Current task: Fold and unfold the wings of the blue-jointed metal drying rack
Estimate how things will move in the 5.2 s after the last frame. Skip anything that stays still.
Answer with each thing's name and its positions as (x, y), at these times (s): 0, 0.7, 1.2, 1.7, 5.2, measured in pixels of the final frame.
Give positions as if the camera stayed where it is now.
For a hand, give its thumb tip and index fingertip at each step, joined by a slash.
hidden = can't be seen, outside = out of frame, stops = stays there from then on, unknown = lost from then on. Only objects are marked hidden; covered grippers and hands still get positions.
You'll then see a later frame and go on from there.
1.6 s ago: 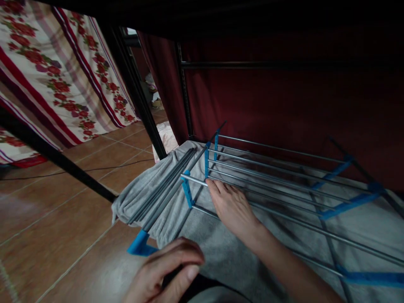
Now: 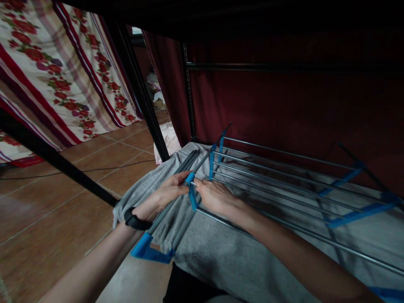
blue-jointed metal rack: (268, 194) (268, 195) (267, 195) (267, 194) (256, 194)
silver metal rod: (273, 218) (273, 221) (271, 219) (270, 218) (310, 221)
left hand: (190, 192)/(194, 173) (193, 192)/(200, 178) stops
right hand: (202, 190)/(195, 188) (199, 192)/(193, 186) (198, 193)/(193, 189) (198, 193)/(194, 191) (386, 293)/(385, 288)

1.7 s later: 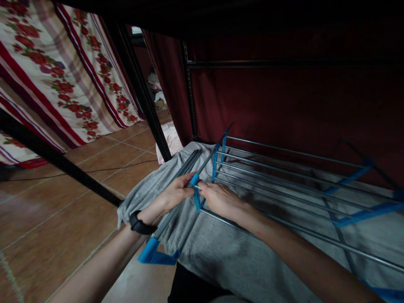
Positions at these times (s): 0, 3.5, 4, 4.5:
blue-jointed metal rack: (271, 194) (262, 194) (266, 194) (269, 188)
silver metal rod: (276, 219) (290, 214) stops
right hand: (201, 193)/(197, 191) (399, 296)/(398, 290) outside outside

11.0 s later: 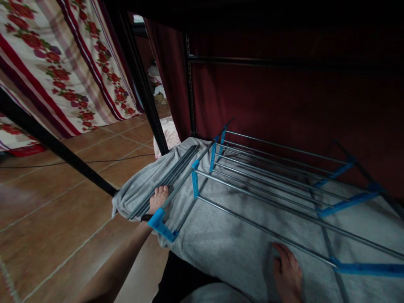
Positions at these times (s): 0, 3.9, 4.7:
silver metal rod: hidden (240, 264) (250, 245)
right hand: (277, 260)/(275, 247) (288, 255)/(285, 250) (315, 254)/(310, 252)

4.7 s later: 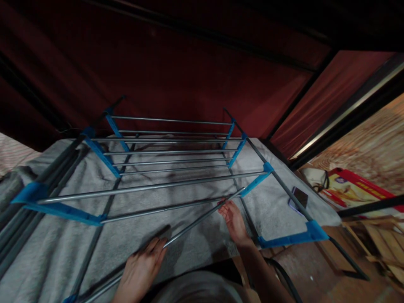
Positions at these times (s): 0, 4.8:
silver metal rod: (183, 232) (183, 200)
right hand: (226, 202)/(225, 203) (96, 227)/(95, 222)

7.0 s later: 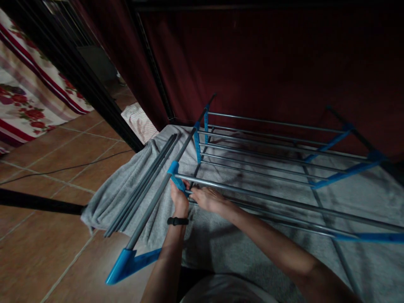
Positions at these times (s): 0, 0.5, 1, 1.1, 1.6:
left hand: (172, 179)/(182, 185) (170, 179)/(182, 183) (185, 202)/(188, 193) (187, 203)/(189, 192) (190, 201)/(189, 191)
right hand: (190, 197)/(191, 196) (190, 196)/(191, 193) (255, 230)/(248, 220) (271, 234)/(265, 223) (255, 216)/(247, 210)

